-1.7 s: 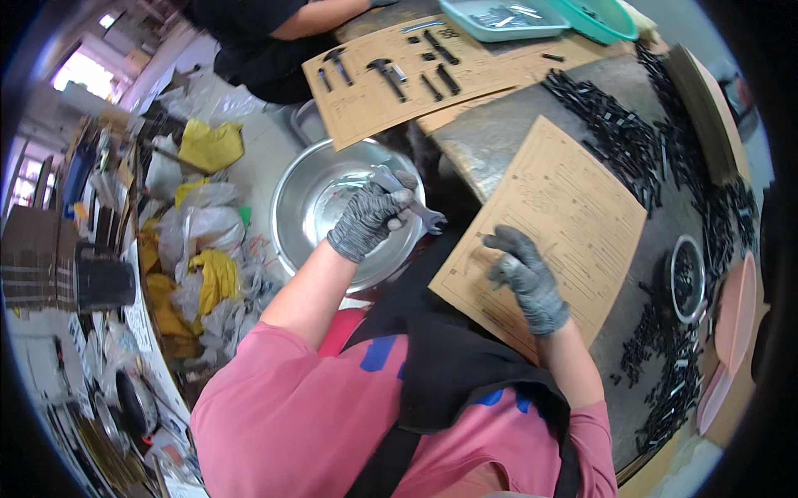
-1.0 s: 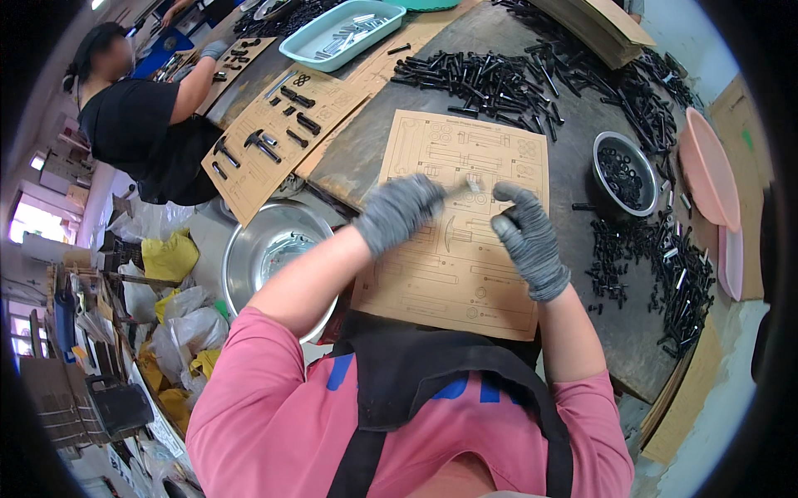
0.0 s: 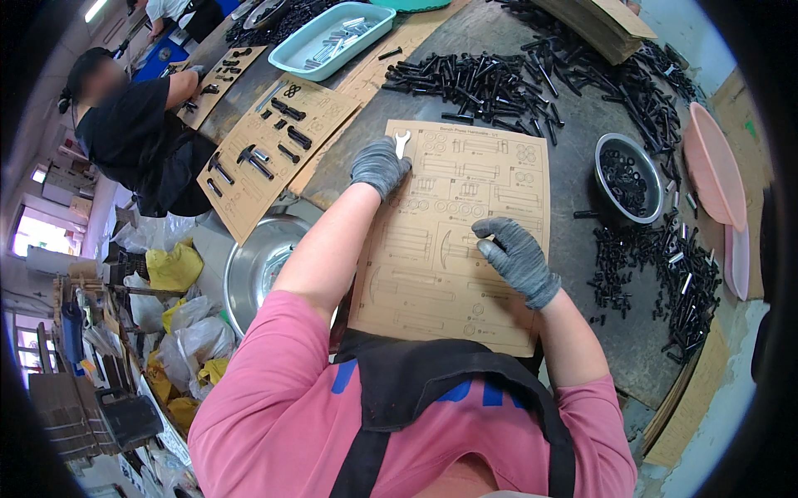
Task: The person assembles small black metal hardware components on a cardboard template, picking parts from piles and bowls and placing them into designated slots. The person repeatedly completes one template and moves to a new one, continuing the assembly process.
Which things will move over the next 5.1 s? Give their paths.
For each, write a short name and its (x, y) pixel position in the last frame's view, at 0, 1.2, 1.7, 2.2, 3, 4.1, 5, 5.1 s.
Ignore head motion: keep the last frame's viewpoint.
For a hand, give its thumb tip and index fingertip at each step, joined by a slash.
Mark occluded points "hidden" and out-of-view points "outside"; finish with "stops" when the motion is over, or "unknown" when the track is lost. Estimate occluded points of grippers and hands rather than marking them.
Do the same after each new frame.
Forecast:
pair of long black bolts: hidden hidden (446, 109) (434, 157) (441, 168) (448, 169) (438, 165) (438, 165)
pair of long black bolts: hidden hidden (484, 138) (485, 174) stops
left hand: (408, 162)/(390, 156) (460, 99)/(465, 91) (452, 116)/(447, 106) (430, 150)/(438, 142) (435, 176)/(440, 160) (447, 179)/(451, 161) (584, 236)/(601, 220) (579, 243)/(590, 233)
right hand: (481, 247)/(477, 230) (519, 133)/(517, 125) (494, 148)/(496, 139) (500, 158)/(503, 148) (484, 181)/(486, 166) (565, 222)/(566, 207) (590, 246)/(594, 231) (591, 254)/(592, 245)

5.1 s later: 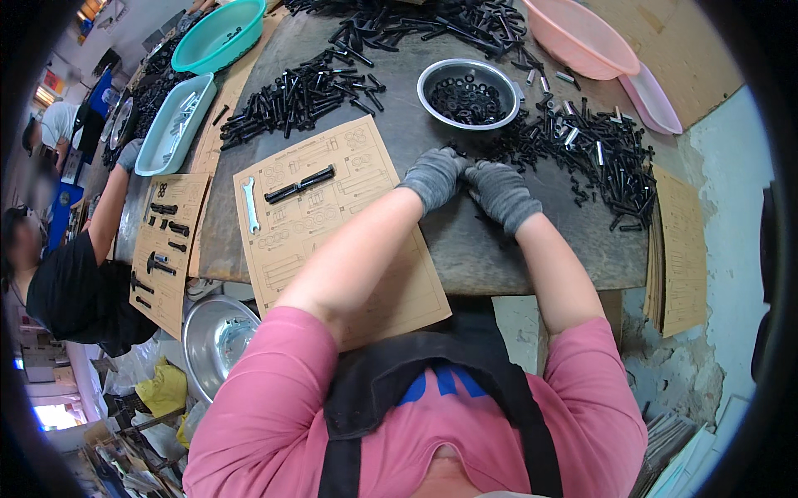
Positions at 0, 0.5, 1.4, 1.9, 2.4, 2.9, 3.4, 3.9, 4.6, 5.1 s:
bunch of small black screws: (456, 153) (443, 194) (310, 210) (313, 209) (310, 206) (310, 206) (310, 206) (310, 206) (310, 206) (317, 199)
left hand: (456, 183)/(463, 167) (437, 201)/(444, 189) (317, 214)/(315, 198) (317, 214)/(315, 192) (284, 200)/(287, 185) (290, 196)/(290, 182) (286, 198)/(288, 182) (315, 212)/(316, 195) (318, 210)/(319, 194) (320, 208)/(319, 189)
right hand: (472, 185)/(469, 177) (477, 196)/(475, 194) (468, 178)/(469, 172) (478, 190)/(478, 184) (390, 176)/(383, 159) (336, 181)/(329, 166) (332, 176)/(325, 162) (474, 168)/(470, 156) (424, 199)/(425, 182) (334, 194)/(327, 183)

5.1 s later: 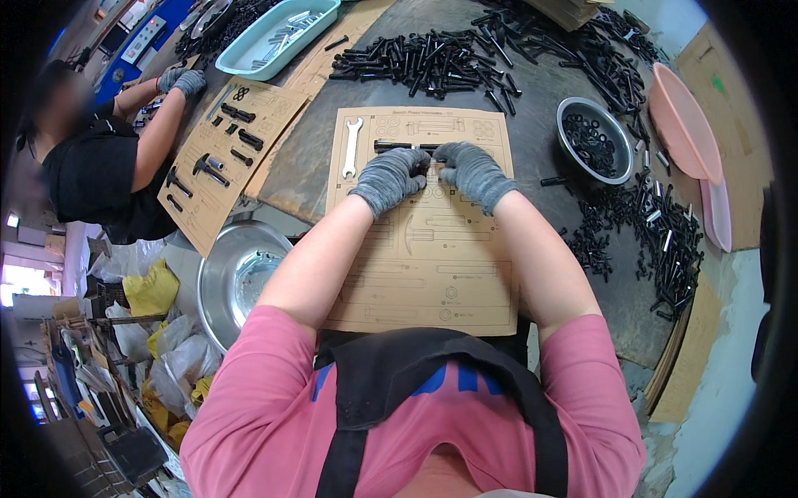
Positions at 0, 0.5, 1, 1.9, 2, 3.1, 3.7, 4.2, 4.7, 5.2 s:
bunch of small black screws: hidden hidden hidden hidden hidden (563, 188) (546, 215) (375, 170) (381, 169) (390, 173)
left hand: (421, 180)/(426, 160) (424, 185)/(425, 165) (429, 180)/(425, 163) (422, 180)/(420, 153) (423, 181)/(420, 152) (546, 197)/(551, 191) (533, 222)/(538, 212) (367, 176)/(374, 166) (380, 176)/(384, 157) (383, 185)/(384, 169)
right hand: (440, 173)/(434, 158) (436, 175)/(434, 163) (441, 162)/(441, 162) (450, 171)/(447, 164) (460, 175)/(458, 167) (577, 208)/(577, 202) (583, 209)/(582, 197) (420, 164)/(414, 159) (390, 176)/(391, 171) (408, 168)/(405, 164)

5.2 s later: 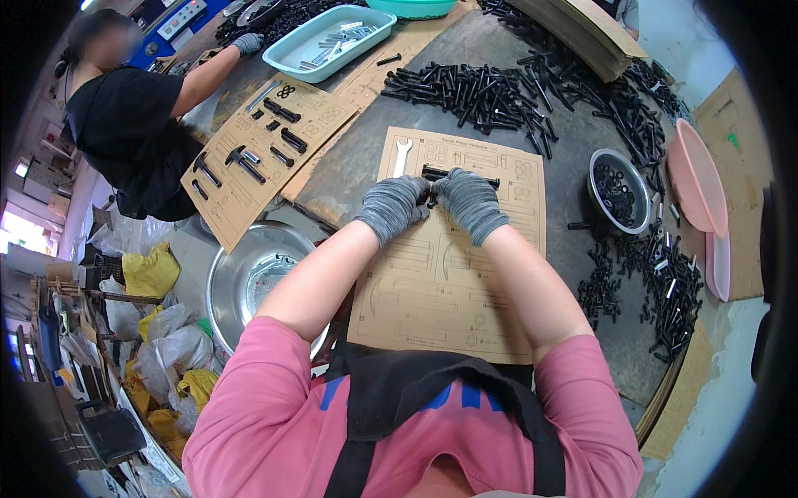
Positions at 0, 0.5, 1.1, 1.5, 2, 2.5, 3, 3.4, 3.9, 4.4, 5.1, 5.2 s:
silver metal sleeve: hidden hidden hidden hidden (656, 260) (623, 270) (619, 252) (484, 250) stops
black hex bolt: (580, 225) (580, 225) (580, 225) (580, 225) (580, 225) (580, 225) (580, 225) (580, 225) (573, 217) (567, 210) (640, 240) (660, 251)
left hand: (422, 208)/(424, 193) (425, 202)/(425, 187) (442, 217)/(437, 200) (440, 233)/(436, 222) (441, 231)/(438, 220) (441, 228)/(439, 218) (445, 227)/(442, 218) (447, 227)/(443, 219) (444, 229)/(440, 220) (443, 228)/(440, 219) (434, 229)/(433, 221) (432, 228)/(432, 220)
right hand: (447, 195)/(443, 191) (443, 188)/(446, 189) (546, 225)/(548, 216) (656, 270)/(663, 261) (657, 274)/(655, 269) (629, 264)/(636, 257) (615, 261)/(620, 254) (492, 255)/(493, 244) (573, 220)/(571, 212) (556, 214)/(560, 203) (627, 238)/(632, 225) (648, 257)/(653, 241)

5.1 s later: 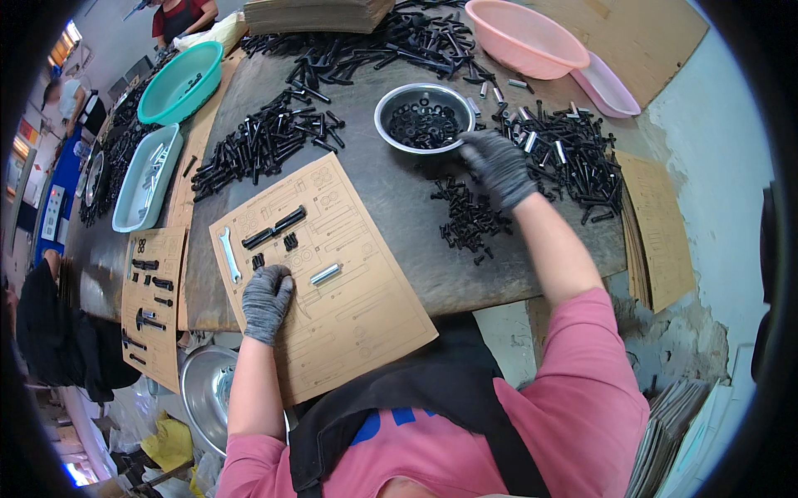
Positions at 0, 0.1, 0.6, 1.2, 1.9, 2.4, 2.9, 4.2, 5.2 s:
black hex bolt: (471, 144) (513, 133) hidden hidden hidden hidden hidden hidden hidden
pair of black hex bolts: hidden hidden hidden hidden (526, 140) (472, 186) (382, 244) (335, 216) (332, 218)
slim black hex bolt: hidden hidden hidden hidden hidden (472, 186) (400, 234) (354, 232) (347, 234)
thick black hex bolt: hidden hidden hidden hidden hidden hidden (410, 241) (403, 186) (415, 196)
left hand: (289, 281)/(285, 274) (288, 281)/(284, 274) (284, 283)/(281, 277) (284, 282)/(280, 276) (280, 278)/(277, 273) (308, 254)/(302, 239) (393, 252)/(386, 236) (332, 224)/(330, 207) (333, 242)/(332, 231)
right hand: (464, 151)/(462, 136) (508, 147)/(504, 129) (510, 135)/(492, 131) (520, 146)/(509, 142) (525, 152)/(527, 140) (482, 160)/(473, 161) (403, 208)/(394, 212) (403, 194)/(401, 185) (415, 212)/(422, 203)

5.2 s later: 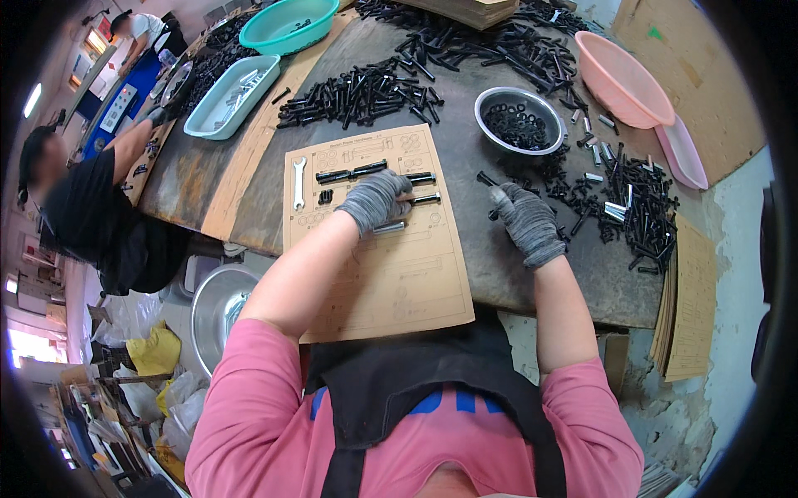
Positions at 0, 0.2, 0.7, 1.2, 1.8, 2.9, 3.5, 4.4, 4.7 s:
long black hex bolt: (501, 209) (456, 239) (346, 313) (348, 317) stops
black T-handle with thick shaft: hidden hidden hidden hidden hidden (544, 87) (574, 101) (385, 204) (398, 236)
black T-handle with long shaft: hidden hidden hidden hidden hidden (551, 85) (584, 100) (442, 182) (492, 174)
left hand: (402, 204)/(404, 194) (370, 201)/(365, 191) (353, 214)/(349, 207) (353, 214)/(347, 207) (344, 216)/(340, 211) (349, 225)/(341, 223) (348, 218)/(342, 218) (391, 213)/(399, 195) (402, 242)/(397, 227)
right hand: (490, 199)/(497, 195) (451, 237)/(456, 228) (363, 315)/(360, 306) (366, 322)/(362, 312) (571, 208)/(574, 200) (544, 102)/(549, 91) (573, 125)/(579, 122) (429, 234)/(434, 210) (474, 218)/(478, 202)

